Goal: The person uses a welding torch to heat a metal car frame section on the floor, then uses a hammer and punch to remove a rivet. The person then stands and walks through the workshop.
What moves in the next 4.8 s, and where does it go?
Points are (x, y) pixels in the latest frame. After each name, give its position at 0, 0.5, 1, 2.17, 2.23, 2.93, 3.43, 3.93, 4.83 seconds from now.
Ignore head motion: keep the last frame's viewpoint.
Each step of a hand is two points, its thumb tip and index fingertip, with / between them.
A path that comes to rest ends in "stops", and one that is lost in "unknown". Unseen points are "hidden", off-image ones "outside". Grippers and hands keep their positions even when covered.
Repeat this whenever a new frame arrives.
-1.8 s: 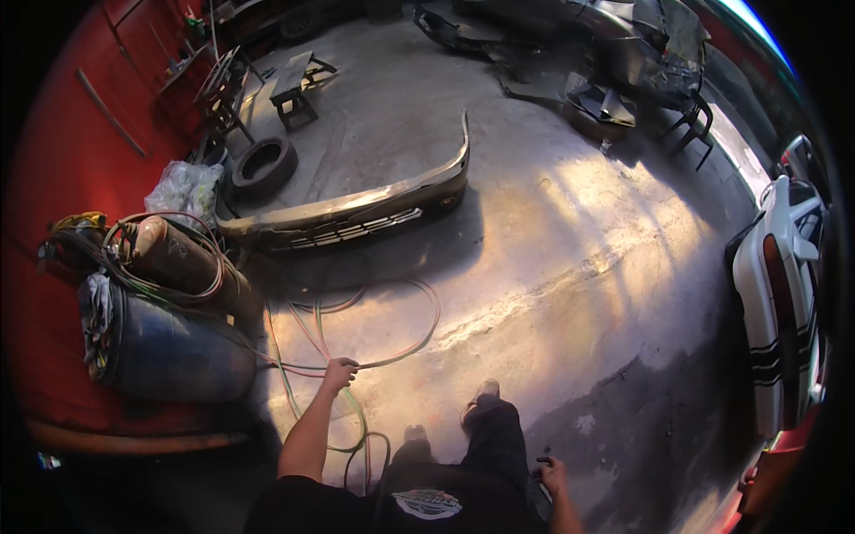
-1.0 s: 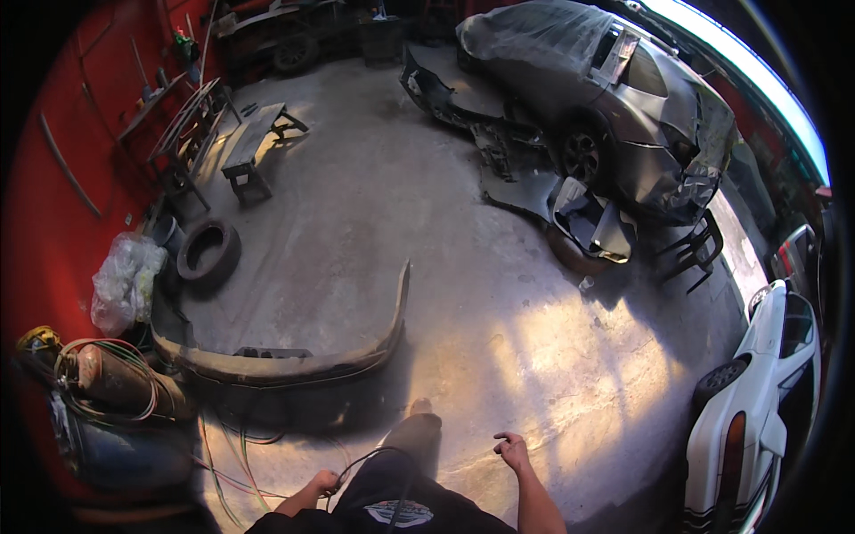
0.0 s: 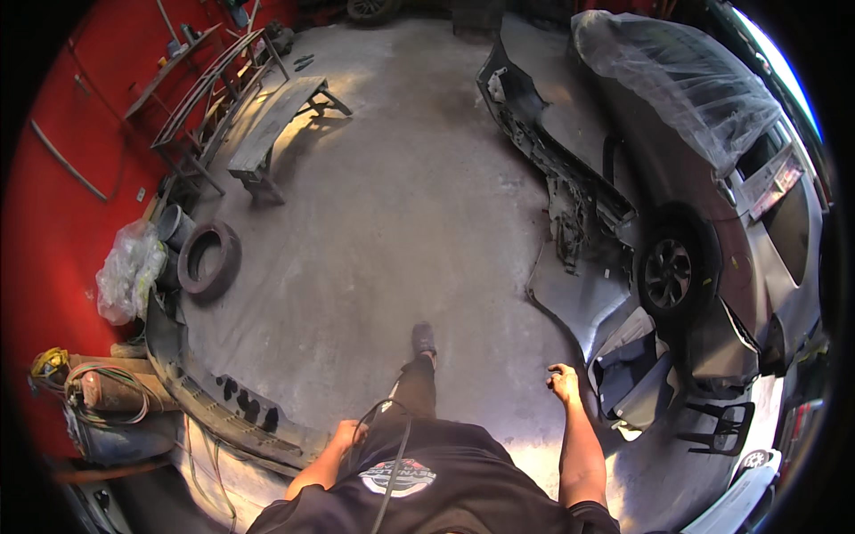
left hand: (363, 431)/(367, 432) (380, 213)/(381, 217) (391, 158)/(393, 162) (413, 14)/(413, 19) (413, 9)/(413, 13) outside outside outside outside
right hand: (555, 380)/(548, 373) (526, 277)/(518, 274) (507, 125)/(500, 126) (469, 8)/(468, 13) (467, 6)/(466, 11) outside outside outside outside

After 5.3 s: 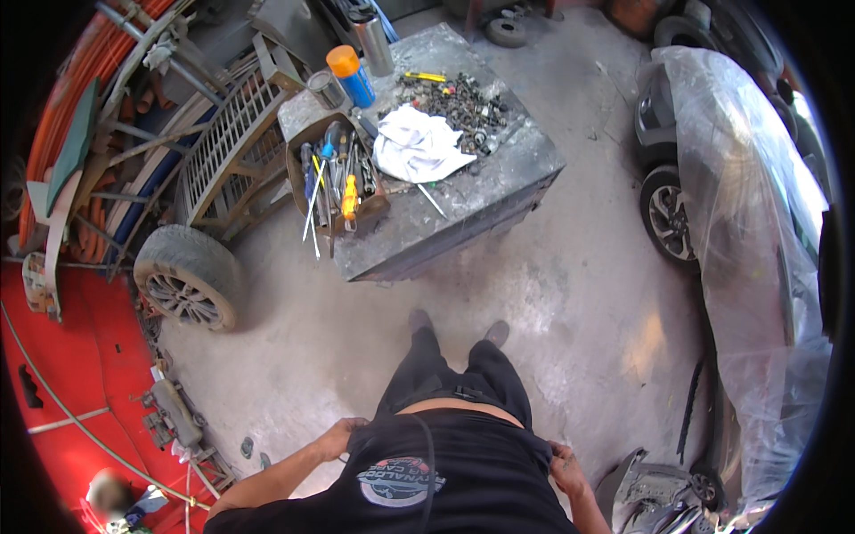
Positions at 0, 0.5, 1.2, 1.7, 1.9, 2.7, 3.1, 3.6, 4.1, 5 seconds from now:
steel water bottle with black cap: (371, 43) (371, 43) (371, 43) (371, 43) (371, 43) (371, 43) (371, 43) (372, 28) (394, 13) (567, 505)
left hand: (370, 433)/(375, 433) (375, 439)/(383, 433) (372, 435)/(380, 434) (369, 423)/(380, 421) (385, 411)/(395, 411) (429, 387)/(428, 383) (430, 301)/(423, 306) (378, 32)/outside (399, 13)/outside outside
right hand: (539, 456)/(532, 451) (549, 453)/(540, 444) (541, 457)/(534, 449) (546, 442)/(539, 434) (549, 427)/(540, 419) (585, 384)/(578, 382) (584, 344)/(578, 340) (548, 353)/(546, 358) (498, 407)/(496, 410) (544, 522)/(566, 533)

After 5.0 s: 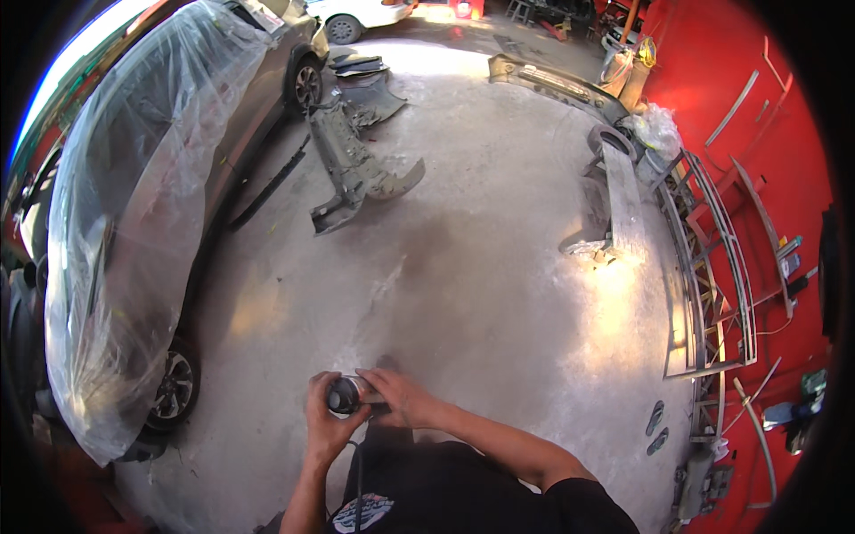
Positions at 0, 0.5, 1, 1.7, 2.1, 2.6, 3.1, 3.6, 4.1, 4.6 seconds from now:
steel water bottle with black cap: (350, 395) (527, 298) (554, 240) (526, 116) (512, 93) (481, 50) (471, 51) (420, 19) (393, 21) (349, 16)
left hand: (366, 410)/(338, 378) (470, 225)/(474, 209) (417, 205)/(414, 210) (435, 84)/(435, 87) (440, 84)/(440, 88) (428, 72)/(428, 75) (405, 34)/(406, 36) (392, 41)/(393, 42) (341, 26)/(341, 28) (332, 32)/(333, 34)
right hand: (377, 417)/(365, 373) (516, 293)/(538, 277) (545, 224)/(559, 221) (518, 102)/(528, 102) (506, 84)/(508, 83) (476, 45)/(478, 42) (465, 47)/(467, 46) (417, 16)/(416, 15) (389, 19)/(389, 18) (346, 14)/(345, 14)

